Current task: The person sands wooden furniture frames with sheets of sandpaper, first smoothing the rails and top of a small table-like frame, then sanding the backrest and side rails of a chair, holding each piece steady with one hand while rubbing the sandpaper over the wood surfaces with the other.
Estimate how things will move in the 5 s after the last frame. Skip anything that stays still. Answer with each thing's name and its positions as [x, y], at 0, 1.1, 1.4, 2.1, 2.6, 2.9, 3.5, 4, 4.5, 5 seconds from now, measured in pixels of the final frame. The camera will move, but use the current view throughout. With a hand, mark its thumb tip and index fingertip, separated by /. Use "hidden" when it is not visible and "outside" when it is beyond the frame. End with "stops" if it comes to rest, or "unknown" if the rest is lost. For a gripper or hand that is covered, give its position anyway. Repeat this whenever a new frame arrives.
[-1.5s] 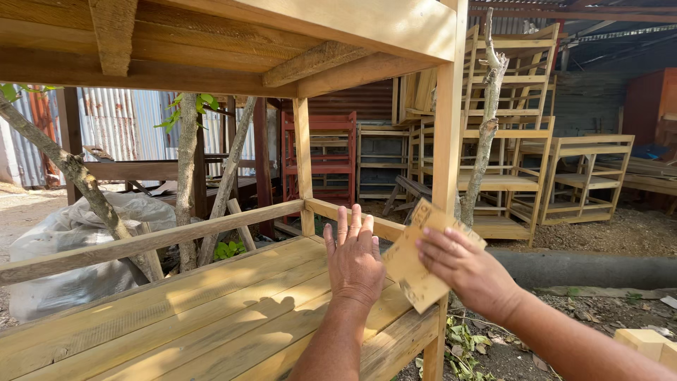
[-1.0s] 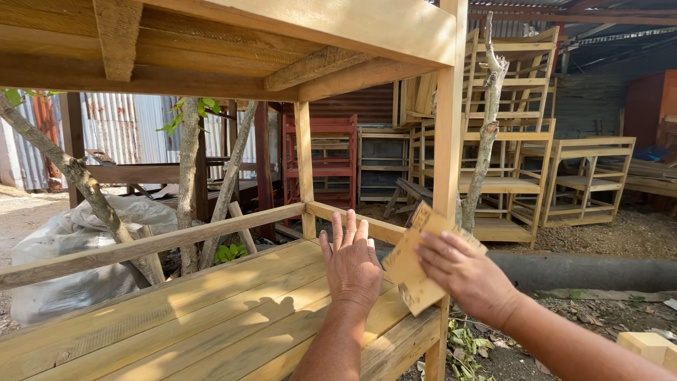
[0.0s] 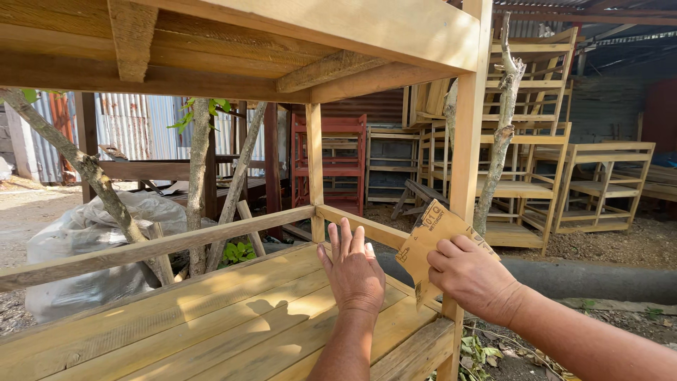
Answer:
tan sandpaper sheet: [436, 246] [406, 224] [361, 213] [364, 219] [424, 242] [426, 240] [457, 226] [461, 211] [468, 154] [467, 184]
left hand: [366, 243]/[358, 227] [377, 243]/[371, 221] [321, 249]/[316, 231] [322, 253]/[316, 236] [342, 274]/[340, 264] [364, 282]/[357, 282] [368, 289]/[363, 301] [373, 289]/[368, 294] [373, 286]/[366, 280] [376, 286]/[370, 291]
right hand: [451, 283]/[445, 275] [398, 258]/[396, 257] [353, 239]/[352, 239] [357, 242]/[355, 241] [421, 277]/[419, 276] [432, 272]/[405, 241] [461, 252]/[468, 226] [459, 236]/[473, 208] [467, 179]/[479, 151] [467, 207]/[474, 175]

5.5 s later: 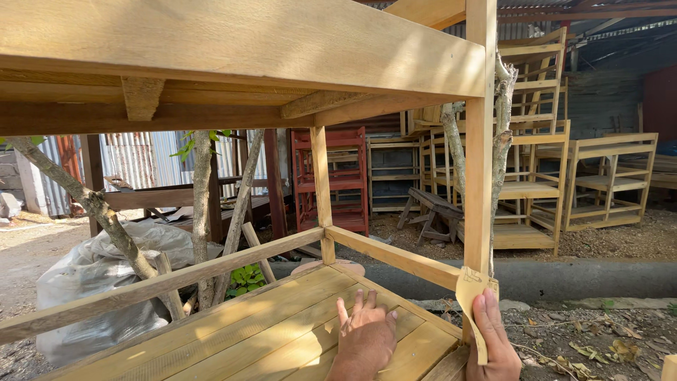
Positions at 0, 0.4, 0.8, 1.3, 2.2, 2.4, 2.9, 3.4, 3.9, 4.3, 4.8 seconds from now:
tan sandpaper sheet: [474, 302] [473, 287] [481, 172] [465, 49] [484, 52] [309, 23] outside [383, 37] [402, 34] outside outside
left hand: [392, 312]/[385, 319] [439, 305]/[423, 256] [446, 285]/[446, 241] [359, 16]/outside outside outside/[1, 2] outside outside outside outside unknown
right hand: [475, 313]/[478, 284] [470, 305]/[476, 272] [480, 200]/[490, 169] [433, 73]/[452, 28] [463, 64]/[474, 32] [310, 91]/[299, 23] [223, 72]/outside [344, 67]/[355, 9] [368, 47]/[373, 4] [28, 56]/outside outside

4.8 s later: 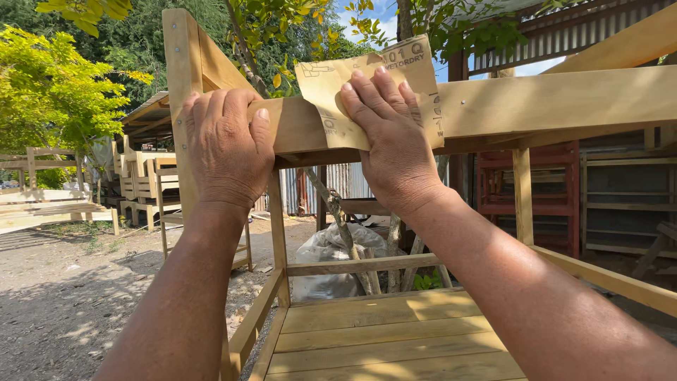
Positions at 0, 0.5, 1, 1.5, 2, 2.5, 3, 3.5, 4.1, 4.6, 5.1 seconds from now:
tan sandpaper sheet: [372, 95] [508, 81] [477, 52] [458, 87] [459, 160] [474, 183] [412, 205] [503, 175] [444, 159] [445, 160] [398, 171]
left hand: [265, 111]/[257, 102] [379, 91]/[365, 94] [483, 73]/[459, 89] [432, 98]/[416, 119] [426, 182]/[413, 190] [418, 187]/[401, 177] [352, 170]/[344, 172] [333, 171]/[326, 176] [330, 167]/[325, 171] [332, 168]/[329, 172] [321, 172]/[323, 184]
right hand: [380, 135]/[359, 95] [487, 110]/[481, 71] [487, 55]/[492, 50] [468, 105]/[488, 129] [483, 176]/[458, 168] [478, 199]/[458, 194] [440, 222]/[404, 204] [488, 185]/[475, 187] [446, 176]/[425, 178] [449, 178]/[421, 177] [400, 189]/[376, 188]

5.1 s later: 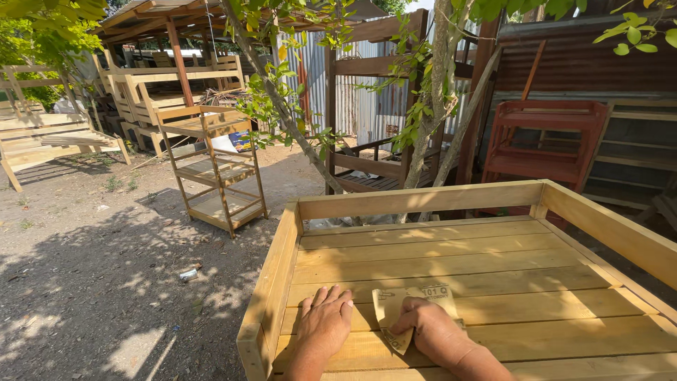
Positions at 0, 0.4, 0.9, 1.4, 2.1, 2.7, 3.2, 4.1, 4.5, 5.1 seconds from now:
tan sandpaper sheet: [414, 311] [465, 309] [463, 308] [348, 333] [348, 331] [337, 335] [344, 337] [347, 324] stops
left hand: [347, 303]/[347, 294] [345, 296]/[346, 298] [337, 287]/[339, 300] [346, 248]/[338, 261] [337, 256]/[334, 268] [336, 248]/[344, 262] [338, 249]/[337, 266] [338, 260]/[338, 267] stops
right hand: [414, 334]/[394, 332] [461, 329]/[438, 326] [464, 330]/[440, 321] [336, 374]/[320, 341] [327, 363]/[311, 336] [303, 364]/[290, 344] [320, 363]/[305, 358] [282, 327]/[290, 320] stops

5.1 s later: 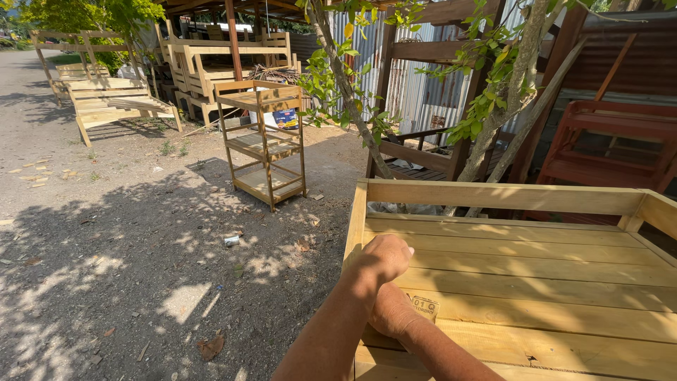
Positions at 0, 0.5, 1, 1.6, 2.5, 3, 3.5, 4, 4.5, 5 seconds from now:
tan sandpaper sheet: [416, 310] [417, 316] [449, 316] [556, 333] [500, 324] [582, 327] [639, 327] outside outside [587, 306]
left hand: [411, 249]/[405, 254] [410, 254]/[400, 258] [405, 265]/[398, 266] [392, 268]/[388, 269] [435, 297]/[415, 277] [427, 294]/[405, 275] [423, 293]/[401, 272] stops
right hand: [351, 305]/[355, 296] [355, 315]/[357, 312] [429, 328]/[427, 302] [532, 331]/[539, 308] [500, 343]/[492, 324] [565, 344]/[556, 323] [609, 335]/[603, 312] [646, 328]/[640, 309] [645, 316]/[646, 297] [568, 315]/[564, 292]

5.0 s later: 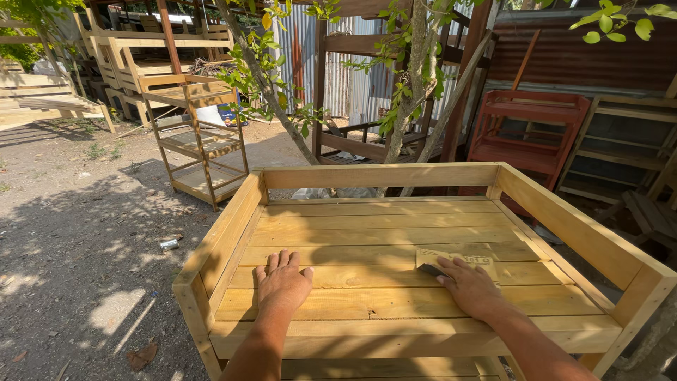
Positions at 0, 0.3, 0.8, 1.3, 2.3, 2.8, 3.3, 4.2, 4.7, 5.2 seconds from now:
tan sandpaper sheet: [455, 267] [417, 270] [443, 267] [446, 266] [338, 264] [370, 241] [416, 250] [476, 250] [443, 244] [368, 246]
left hand: [306, 269]/[295, 254] [308, 270]/[296, 252] [307, 273]/[303, 251] [305, 267]/[303, 248] [315, 271]/[324, 263] [305, 254]/[295, 240] [303, 262]/[294, 248] [300, 259]/[292, 244] stops
right hand: [439, 277]/[440, 257] [399, 285]/[394, 268] [418, 275]/[417, 256] [417, 268]/[417, 254] [328, 283]/[330, 269] [394, 253]/[385, 225] [394, 257]/[391, 242] [461, 254]/[463, 240] [428, 251]/[424, 240] [357, 259]/[351, 249]

